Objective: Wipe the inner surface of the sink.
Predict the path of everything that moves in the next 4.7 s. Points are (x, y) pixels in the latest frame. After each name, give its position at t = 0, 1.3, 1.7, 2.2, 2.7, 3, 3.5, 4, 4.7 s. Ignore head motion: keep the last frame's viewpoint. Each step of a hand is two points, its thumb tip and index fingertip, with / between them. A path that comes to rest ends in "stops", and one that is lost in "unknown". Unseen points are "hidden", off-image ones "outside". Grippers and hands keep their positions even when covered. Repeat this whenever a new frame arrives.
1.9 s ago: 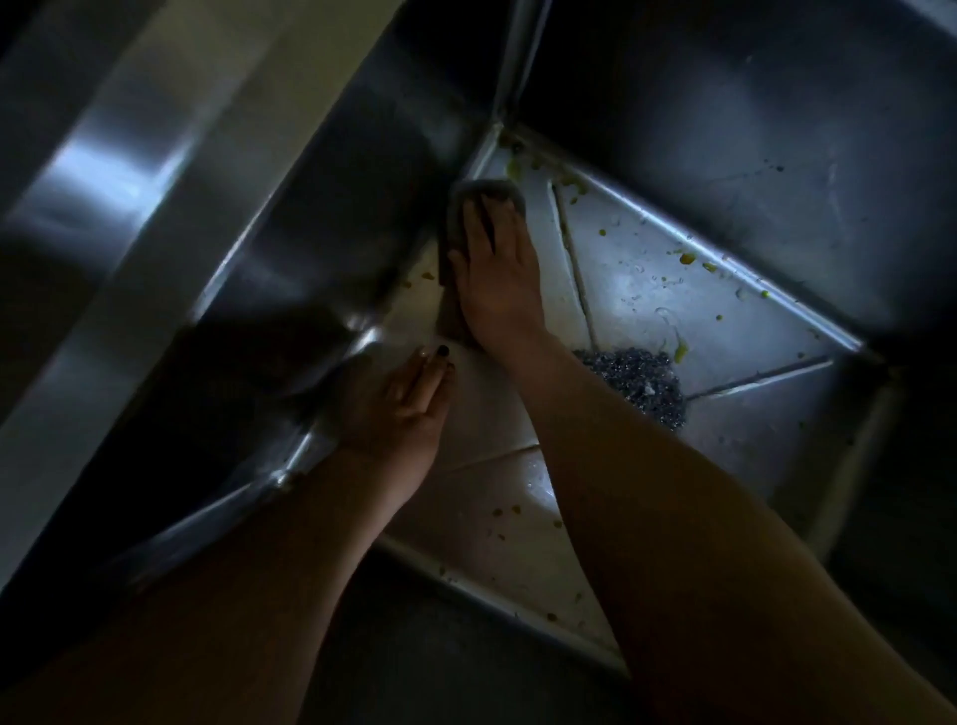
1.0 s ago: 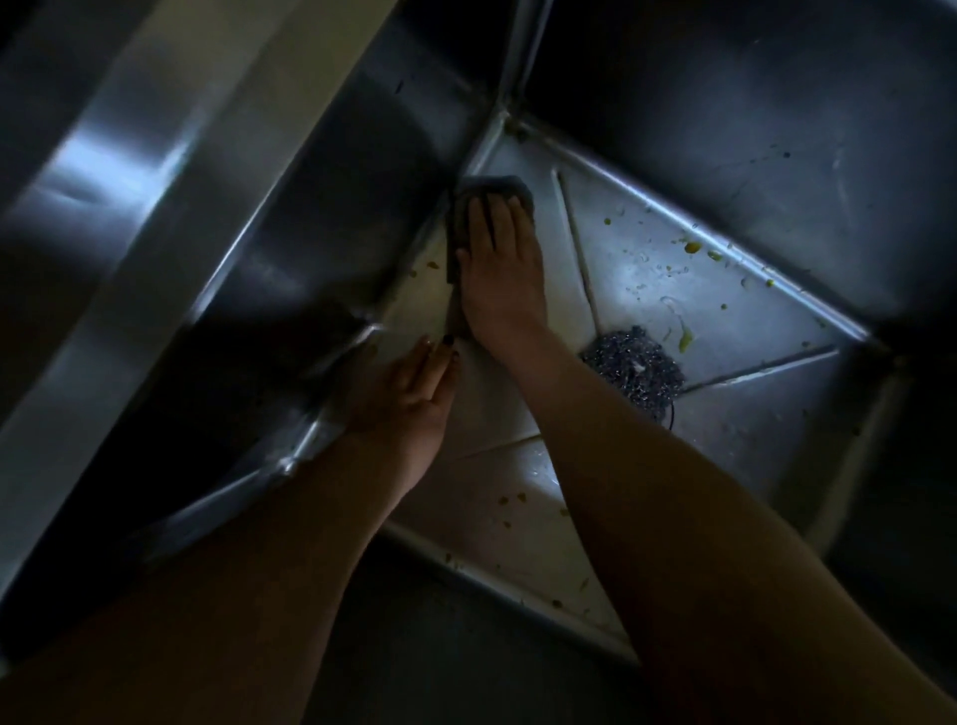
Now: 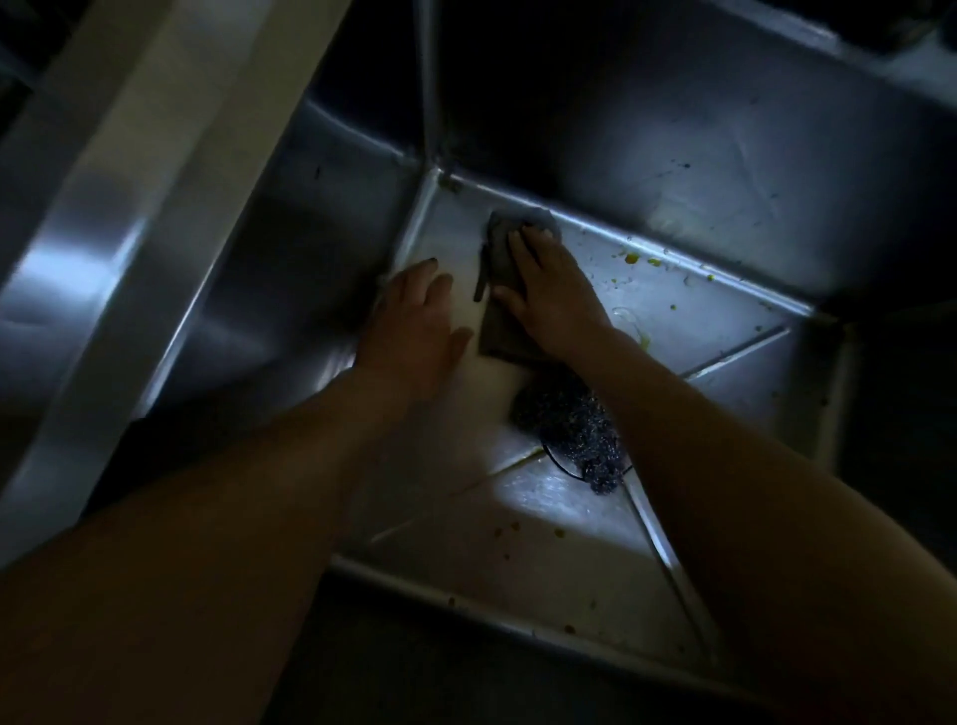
grey cleaning cloth: (517, 281) (547, 320) (607, 289) (561, 293) (631, 300) (564, 285) (624, 299) (558, 288) (680, 321)
steel wool scrubber: (574, 428) (584, 461) (584, 473) stops
left hand: (464, 323)/(445, 265) (492, 293)/(477, 244) (495, 292)/(475, 245) (501, 297)/(475, 248) (503, 296)/(475, 248) (496, 297)/(477, 254) (498, 296)/(478, 248) (497, 300)/(476, 255) (584, 305)/(581, 260)
right hand: (498, 286)/(516, 229) (524, 319)/(554, 276) (587, 285)/(610, 242) (539, 284)/(565, 239) (613, 296)/(641, 257) (544, 280)/(565, 236) (609, 288)/(634, 251) (537, 273)/(565, 232) (672, 301)/(701, 268)

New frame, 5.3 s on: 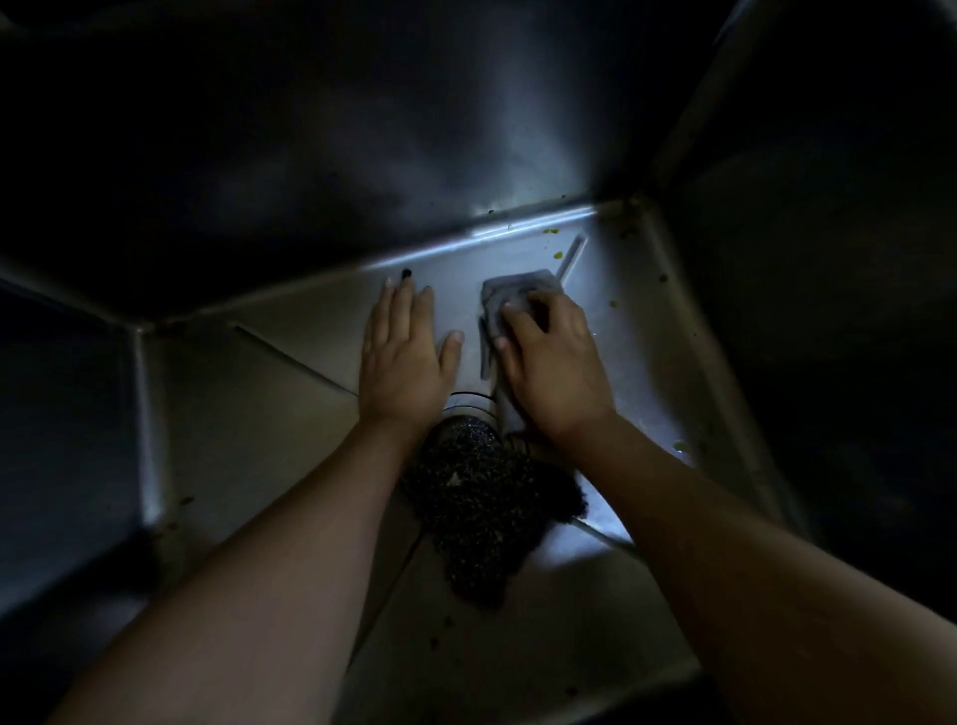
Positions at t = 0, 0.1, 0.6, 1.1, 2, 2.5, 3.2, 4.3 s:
grey cleaning cloth: (522, 341) (521, 342) (510, 288) (542, 341) (548, 308) (509, 300) (565, 341) (566, 341)
left hand: (450, 329)/(419, 282) (451, 327)/(420, 284) (449, 335)/(422, 293) (448, 336)/(421, 300) stops
right hand: (503, 335)/(510, 311) (504, 341)/(512, 314) (492, 279)/(492, 247) (524, 350)/(527, 314) (524, 302)/(535, 263) (486, 296)/(497, 262) (541, 339)/(552, 301) (538, 336)/(548, 311)

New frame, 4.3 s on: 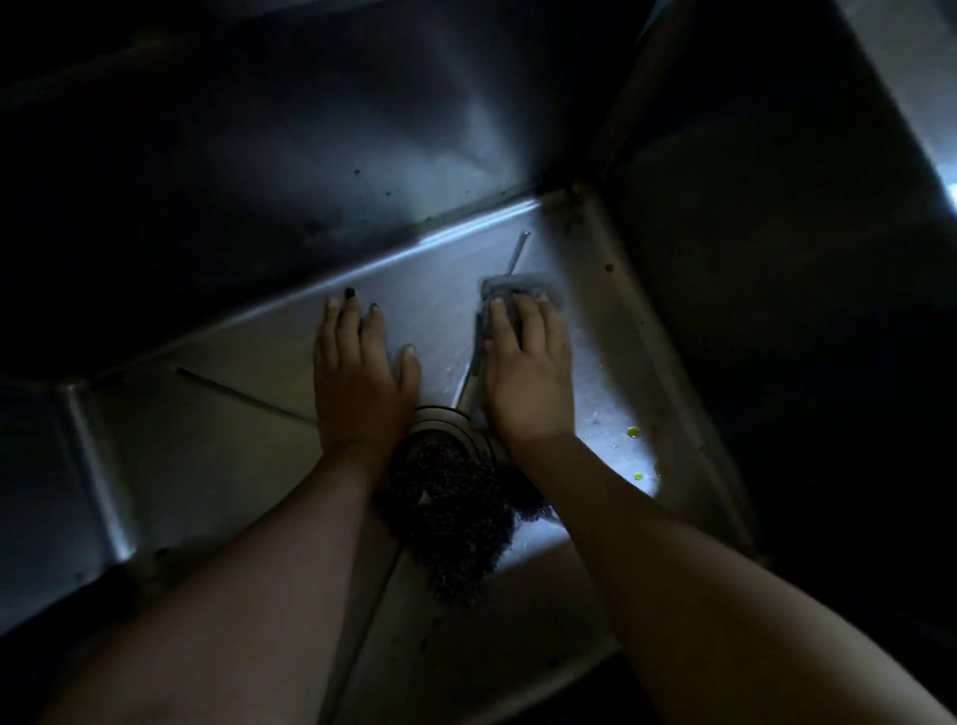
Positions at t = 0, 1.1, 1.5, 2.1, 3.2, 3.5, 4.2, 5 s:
grey cleaning cloth: (519, 344) (512, 320) (555, 261) (521, 335) (556, 329) (552, 323) (576, 379) (602, 452)
left hand: (403, 354)/(372, 318) (402, 352)/(369, 317) (405, 350)/(368, 316) (402, 350)/(370, 316) (404, 348)/(372, 309) (406, 344)/(365, 296) (504, 415)/(477, 351) (550, 419)/(554, 365)
right hand: (491, 344)/(499, 312) (491, 328)/(495, 287) (541, 245)/(551, 201) (498, 329)/(505, 291) (530, 318)/(545, 275) (526, 314)/(538, 268) (552, 370)/(560, 324) (578, 435)/(606, 396)

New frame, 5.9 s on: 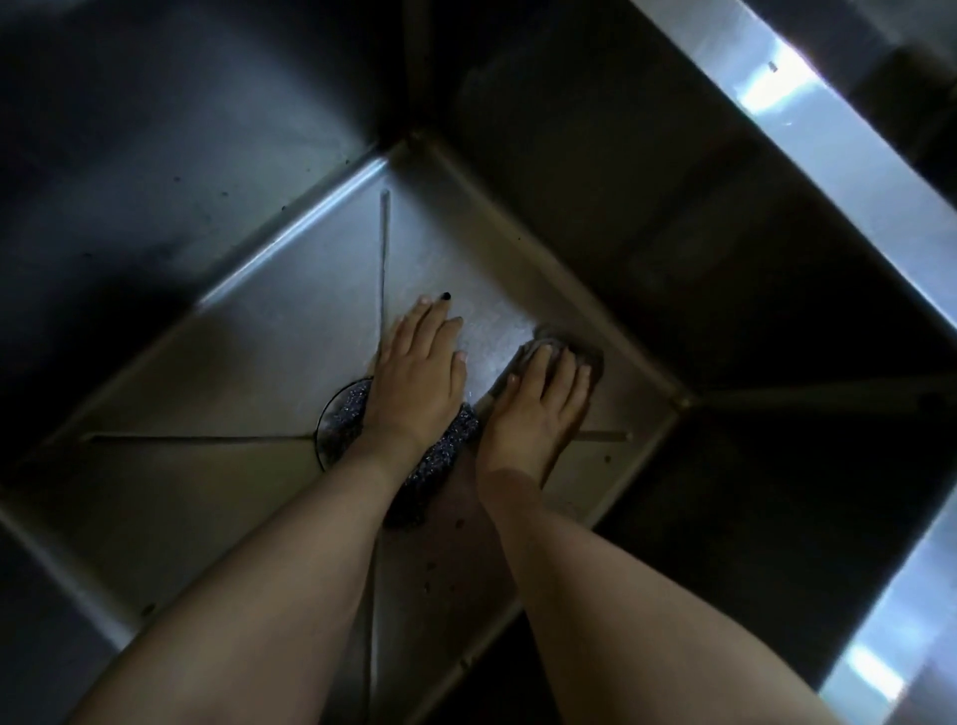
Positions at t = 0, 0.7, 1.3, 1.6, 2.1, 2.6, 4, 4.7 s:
grey cleaning cloth: (541, 389) (553, 357) (528, 336) (541, 335) (527, 347) (529, 327) (493, 334) (445, 290)
left hand: (454, 348)/(454, 310) (457, 353)/(453, 318) (445, 356)/(452, 319) (448, 352)/(452, 320) (450, 351)/(452, 316) (451, 351)/(453, 318) (371, 331)/(350, 312) unknown
right hand: (522, 372)/(553, 342) (535, 342)/(568, 306) (505, 326)/(518, 283) (523, 328)/(541, 285) (499, 344)/(513, 299) (504, 321)/(518, 280) (468, 324)/(491, 314) unknown

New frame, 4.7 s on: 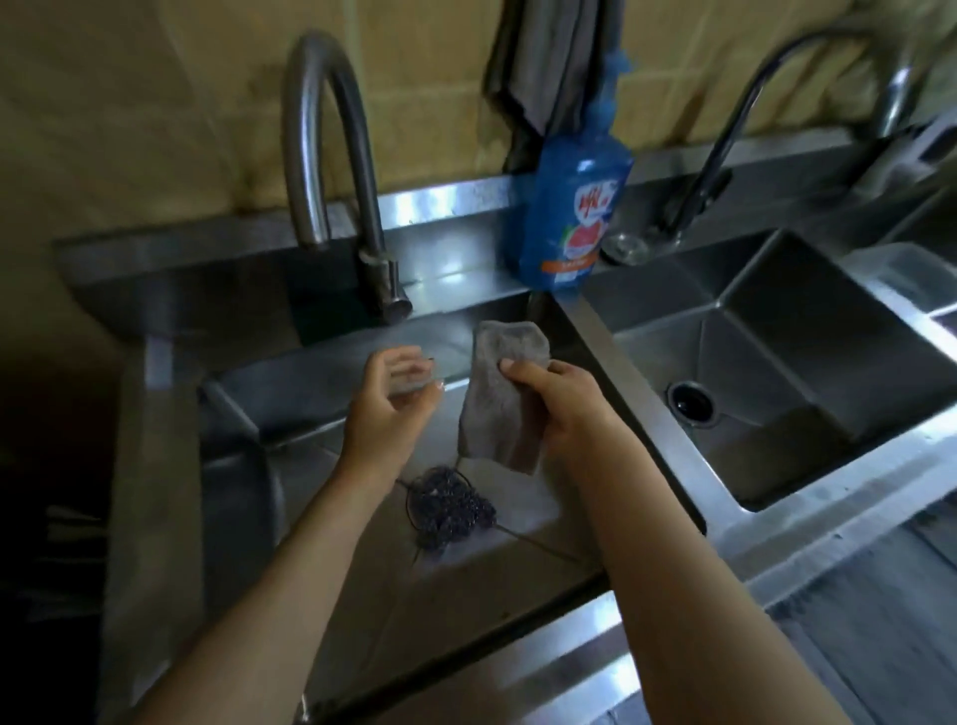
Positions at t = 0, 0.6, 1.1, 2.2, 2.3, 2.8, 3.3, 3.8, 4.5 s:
grey cleaning cloth: (504, 396) (642, 389) (529, 448) (372, 590) (367, 603) (366, 592) stops
left hand: (439, 381)/(425, 354) (551, 417)/(526, 386) (455, 522)/(414, 510) (318, 635)/(286, 634) (316, 636)/(283, 634) (318, 639)/(282, 633) (321, 637)/(289, 633) (316, 635)/(287, 627) (230, 599)/(211, 579)
right hand: (493, 366)/(503, 371) (637, 362)/(620, 348) (513, 426)/(506, 413) (354, 597)/(354, 578) (353, 609)/(350, 594) (349, 592)/(346, 565) (359, 589)/(348, 564) (356, 604)/(325, 584) (360, 595)/(341, 577)

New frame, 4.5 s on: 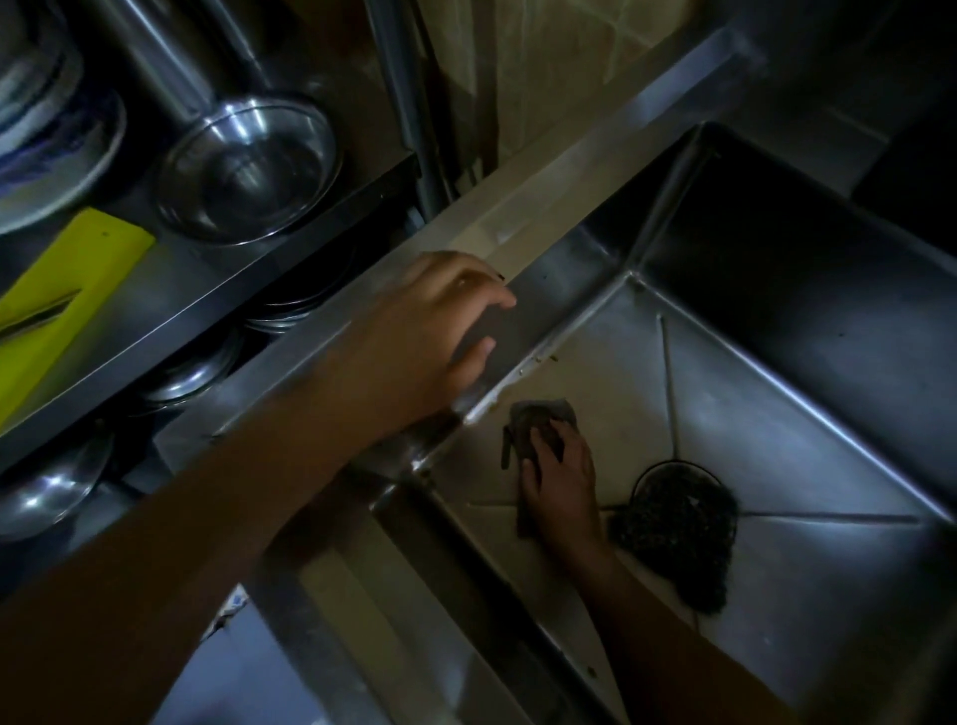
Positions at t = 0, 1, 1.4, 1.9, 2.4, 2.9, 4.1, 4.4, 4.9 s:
grey cleaning cloth: (543, 460) (547, 368) (517, 423) (542, 380) (462, 484) (456, 480) (475, 477) (476, 474) (540, 519)
left hand: (492, 337)/(502, 300) (501, 290)/(521, 241) (501, 293)/(522, 242) (501, 290)/(521, 240) (501, 288)/(518, 240) (499, 290)/(520, 239) (500, 292)/(520, 240) (501, 293)/(510, 248) (459, 488)/(467, 447)
right hand: (533, 462)/(540, 431) (536, 367)/(564, 342) (497, 430)/(517, 412) (517, 396)/(546, 369) (452, 509)/(446, 471) (446, 515)/(430, 473) (459, 490)/(460, 465) (463, 496)/(463, 456) (524, 529)/(518, 479)

